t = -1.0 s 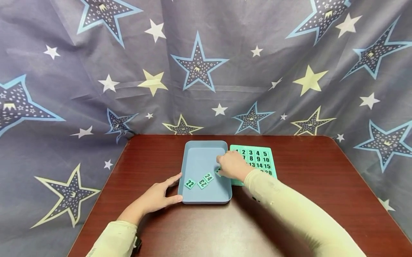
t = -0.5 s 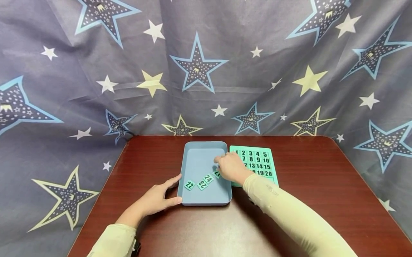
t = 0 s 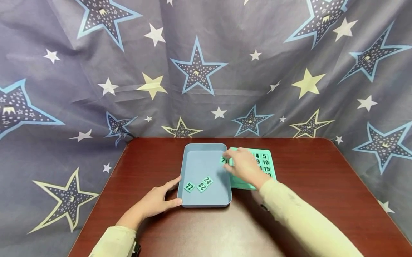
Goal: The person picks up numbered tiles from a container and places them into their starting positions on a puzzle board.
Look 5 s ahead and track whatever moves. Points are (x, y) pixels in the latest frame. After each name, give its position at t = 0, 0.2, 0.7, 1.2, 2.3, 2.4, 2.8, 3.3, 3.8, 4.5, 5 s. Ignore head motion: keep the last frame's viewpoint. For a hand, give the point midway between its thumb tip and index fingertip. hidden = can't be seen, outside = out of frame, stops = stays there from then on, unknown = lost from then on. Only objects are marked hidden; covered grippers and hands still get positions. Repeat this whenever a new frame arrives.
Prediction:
green number 21 tile: (225, 161) (243, 167) (240, 179) (236, 179) stops
green number 22 tile: (189, 187) (189, 187) (189, 187) (189, 187) (188, 187) (188, 187) (189, 186) (244, 170) (245, 180) stops
right hand: (219, 163) (234, 165) (233, 178) (232, 178) (185, 186) (185, 187) (186, 184) (236, 169) (239, 178) (210, 177) (193, 187)

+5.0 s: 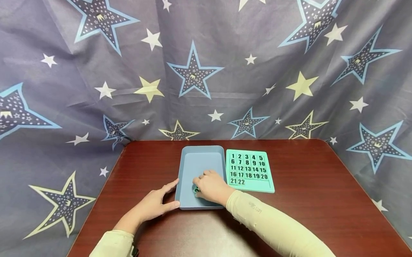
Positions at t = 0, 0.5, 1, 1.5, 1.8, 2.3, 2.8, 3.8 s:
green number 23 tile: (196, 189) (195, 191) (250, 177) (249, 182) stops
right hand: (191, 189) (190, 191) (241, 175) (244, 181) (244, 181) (212, 176) (203, 183) unknown

